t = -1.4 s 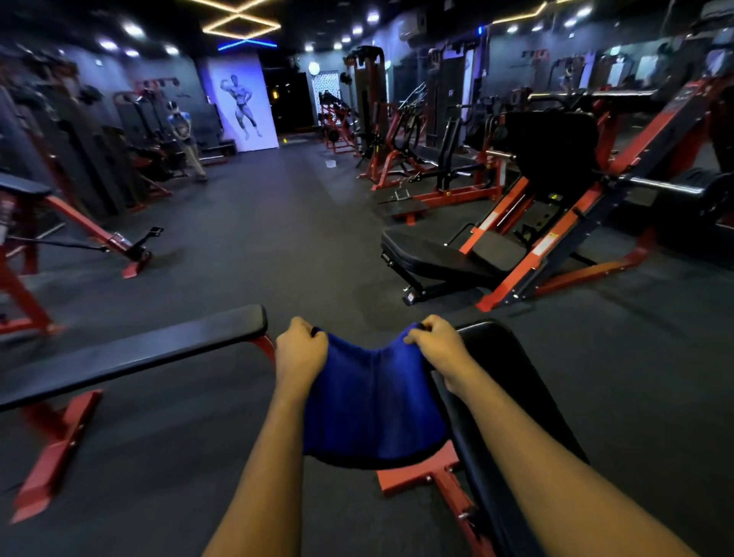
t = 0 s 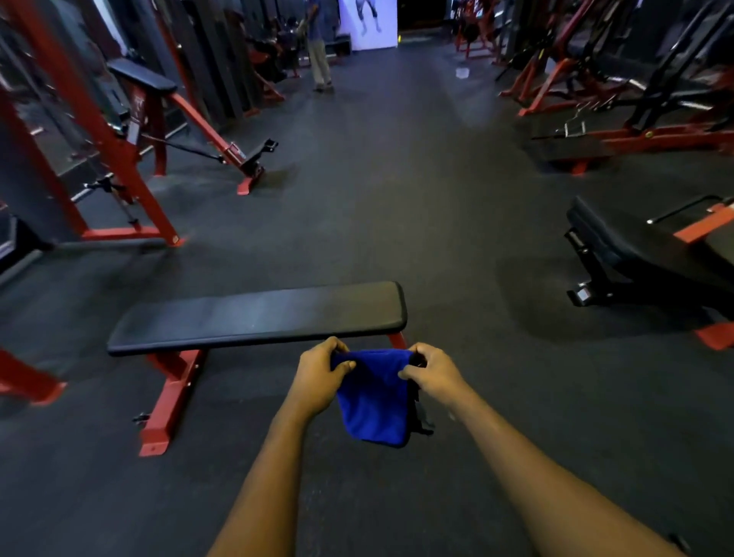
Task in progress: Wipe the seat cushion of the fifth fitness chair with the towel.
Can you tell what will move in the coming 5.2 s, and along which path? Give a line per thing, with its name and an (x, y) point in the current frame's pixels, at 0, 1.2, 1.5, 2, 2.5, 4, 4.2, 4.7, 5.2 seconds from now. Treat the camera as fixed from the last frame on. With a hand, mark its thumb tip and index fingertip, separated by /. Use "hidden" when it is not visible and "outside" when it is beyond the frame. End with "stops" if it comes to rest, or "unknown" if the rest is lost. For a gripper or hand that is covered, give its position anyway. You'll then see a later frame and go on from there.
blue towel with black backing: (377, 395) (385, 313) (384, 315) (389, 316) (391, 314) (388, 297) (389, 298) (385, 292) (380, 297)
left hand: (350, 360)/(348, 356) (345, 314)/(339, 308) (344, 319)/(337, 309) (333, 320)/(326, 315) (330, 322)/(321, 316) stops
right hand: (401, 374)/(404, 369) (390, 292)/(393, 286) (391, 297)/(389, 291) (377, 310)/(383, 298) (382, 307)/(386, 294) (379, 288)/(384, 277) (378, 292)/(380, 280) (376, 285)/(375, 276) (368, 293)/(363, 284)

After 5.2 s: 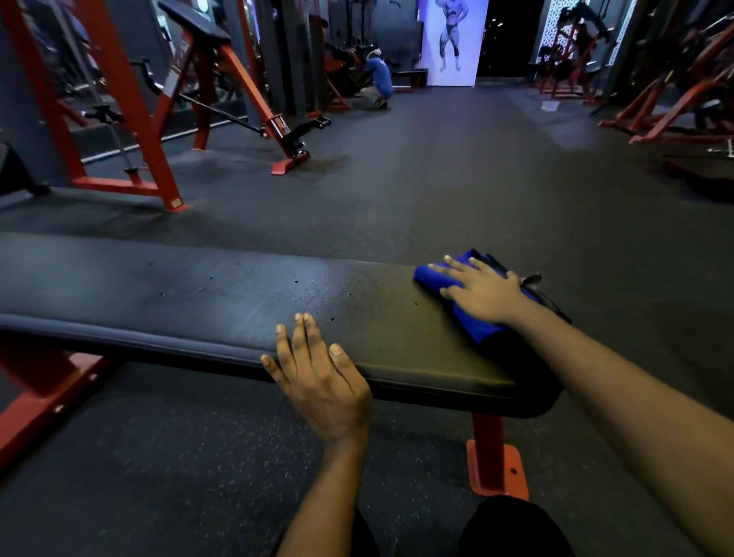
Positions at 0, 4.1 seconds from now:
blue towel with black backing: (473, 308) (424, 313)
left hand: (328, 345)/(304, 320) (249, 338)/(202, 351)
right hand: (443, 291)/(433, 268) (400, 283)/(407, 262)

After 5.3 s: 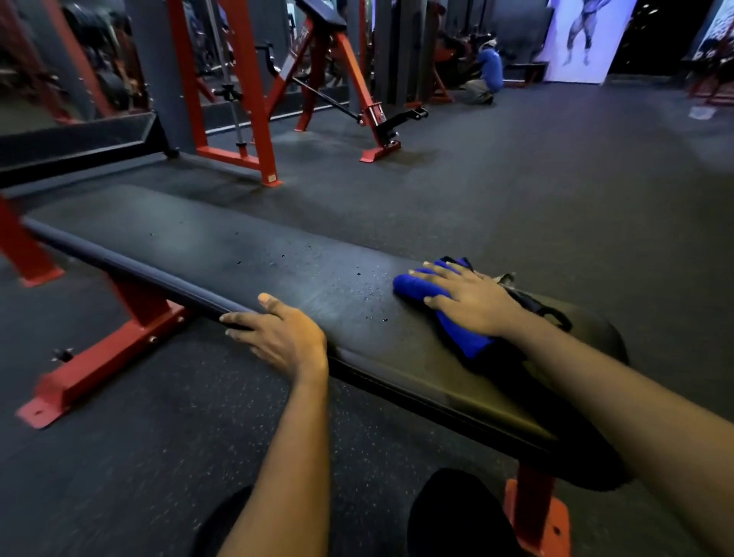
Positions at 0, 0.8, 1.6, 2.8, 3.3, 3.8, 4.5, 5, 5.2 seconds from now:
blue towel with black backing: (456, 316) (449, 314) (408, 369) (443, 312) (427, 293) (405, 284) (390, 323) (388, 359) (355, 350)
left hand: (259, 296)/(224, 318) (260, 297)/(224, 319) (266, 300)/(225, 316) (263, 294)/(221, 315) (263, 296)/(222, 315) (263, 295)/(223, 313) (260, 295)/(219, 313) (223, 302)/(203, 309) (214, 299)/(198, 302)
right hand: (428, 296)/(414, 269) (423, 296)/(409, 272) (370, 358)/(350, 321) (417, 289)/(411, 263) (402, 270)/(399, 248) (381, 264)/(375, 243) (368, 317)/(347, 290) (359, 358)/(333, 325) (323, 345)/(300, 314)

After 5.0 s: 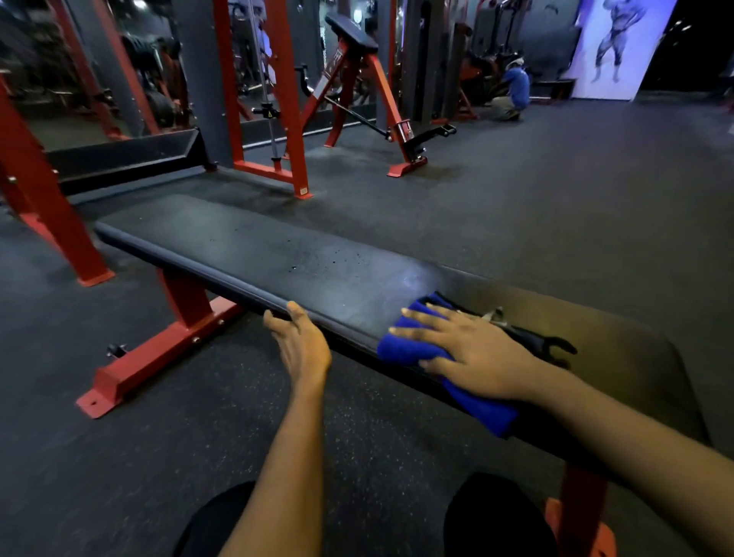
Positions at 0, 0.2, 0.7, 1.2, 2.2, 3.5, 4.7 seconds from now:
blue towel with black backing: (447, 362) (416, 352) (405, 350) (402, 341) (408, 295) (387, 275) (362, 288)
left hand: (290, 303)/(268, 309) (281, 300)/(261, 303) (278, 292)/(243, 299) (263, 275)/(236, 293) (266, 279)/(235, 291) (267, 279)/(236, 291) (210, 253)/(186, 275)
right hand: (420, 359)/(393, 328) (385, 346)/(362, 316) (376, 339)/(358, 310) (372, 326)/(364, 296) (384, 273)/(387, 254) (368, 255)/(371, 241) (333, 273)/(330, 257)

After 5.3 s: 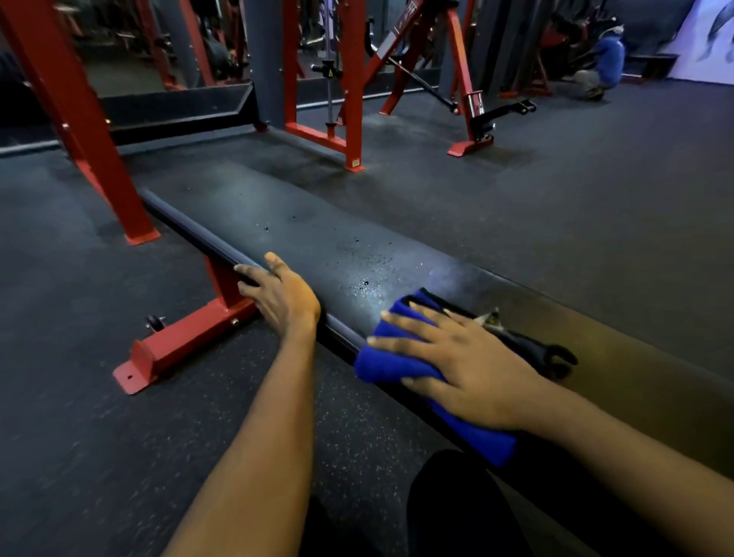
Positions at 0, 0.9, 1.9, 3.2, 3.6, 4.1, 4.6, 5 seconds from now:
blue towel with black backing: (430, 368) (433, 348) (442, 282) (431, 269) (421, 273) (395, 257) (378, 260) (366, 274)
left hand: (266, 256)/(235, 267) (265, 260)/(234, 271) (265, 258)/(236, 268) (270, 256)/(236, 267) (268, 259)/(235, 268) (238, 249)/(214, 255) (241, 240)/(211, 244) (241, 241)/(211, 243)
right hand: (403, 372)/(373, 333) (410, 340)/(384, 307) (421, 262)/(415, 238) (411, 251)/(404, 228) (401, 258)/(392, 231) (377, 240)/(381, 220) (356, 239)/(360, 218) (344, 255)/(339, 231)

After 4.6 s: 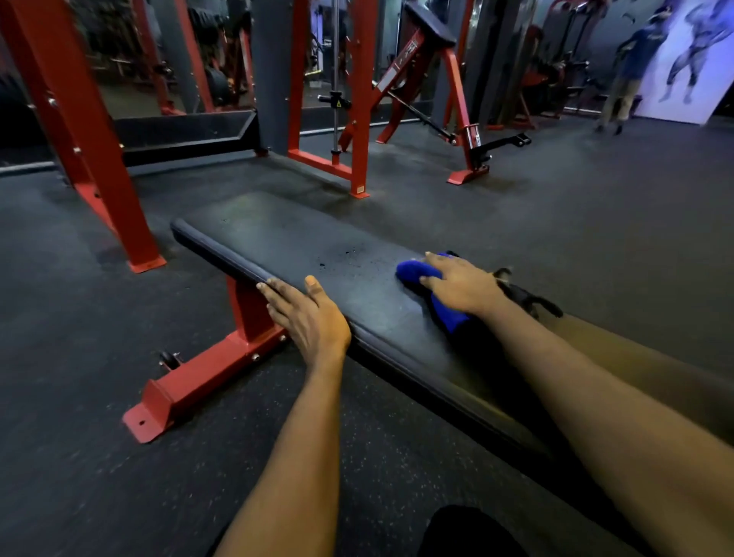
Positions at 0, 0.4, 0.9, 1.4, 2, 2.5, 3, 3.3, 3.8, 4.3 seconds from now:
blue towel with black backing: (445, 297) (440, 314) (414, 343) (419, 345) (441, 302) (408, 346) (420, 333) (413, 286) (402, 280) (401, 267)
left hand: (307, 278)/(269, 281) (308, 279)/(269, 280) (311, 282)/(270, 281) (271, 254)/(237, 271) stops
right hand: (423, 276)/(422, 253) (417, 294)/(407, 267) (386, 333)/(366, 304) (397, 344)/(375, 317) (417, 283)/(415, 260) (389, 344)/(360, 316) (394, 322)/(384, 294) (389, 265)/(388, 244) (382, 265)/(374, 243) (384, 251)/(382, 235)

